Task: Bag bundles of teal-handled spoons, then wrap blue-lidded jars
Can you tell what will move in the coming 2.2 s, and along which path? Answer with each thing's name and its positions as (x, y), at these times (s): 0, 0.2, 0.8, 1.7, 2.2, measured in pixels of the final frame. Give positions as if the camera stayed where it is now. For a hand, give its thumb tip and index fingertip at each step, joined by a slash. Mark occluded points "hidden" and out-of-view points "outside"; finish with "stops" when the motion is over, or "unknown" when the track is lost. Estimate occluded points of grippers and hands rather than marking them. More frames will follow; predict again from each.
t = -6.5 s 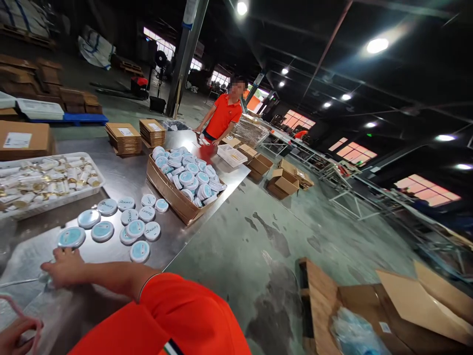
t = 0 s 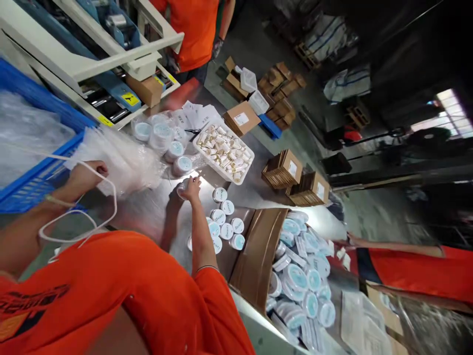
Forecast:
stack of blue-lidded jars: (185, 187) (184, 193) (181, 214) (179, 213) (188, 223)
clear bubble wrap sheet: hidden hidden (113, 162) (119, 158) (162, 208)
left hand: (112, 175)/(108, 175) (118, 176)/(114, 177) (117, 168)/(108, 164) (130, 146)/(128, 146) (158, 213)/(162, 212)
right hand: (181, 192)/(189, 179) (180, 201)/(186, 189) (176, 220)/(185, 210) (177, 222)/(184, 209) (180, 228)/(196, 219)

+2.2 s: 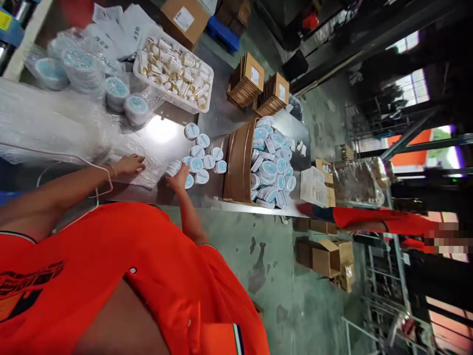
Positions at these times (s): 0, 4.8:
stack of blue-lidded jars: (174, 170) (140, 125)
clear bubble wrap sheet: (140, 166) (150, 119)
left hand: (139, 171)/(143, 169) (141, 164)/(134, 158)
right hand: (168, 176)/(180, 163) (187, 132)/(195, 124)

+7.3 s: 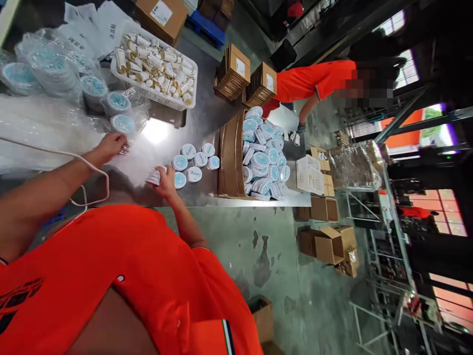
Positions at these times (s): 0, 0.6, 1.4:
clear bubble wrap sheet: (135, 161) (144, 149) (127, 166)
left hand: (127, 138)/(127, 146) (142, 174)/(139, 166) (141, 167)/(141, 169)
right hand: (149, 184)/(153, 167) (150, 181)/(165, 167) unknown

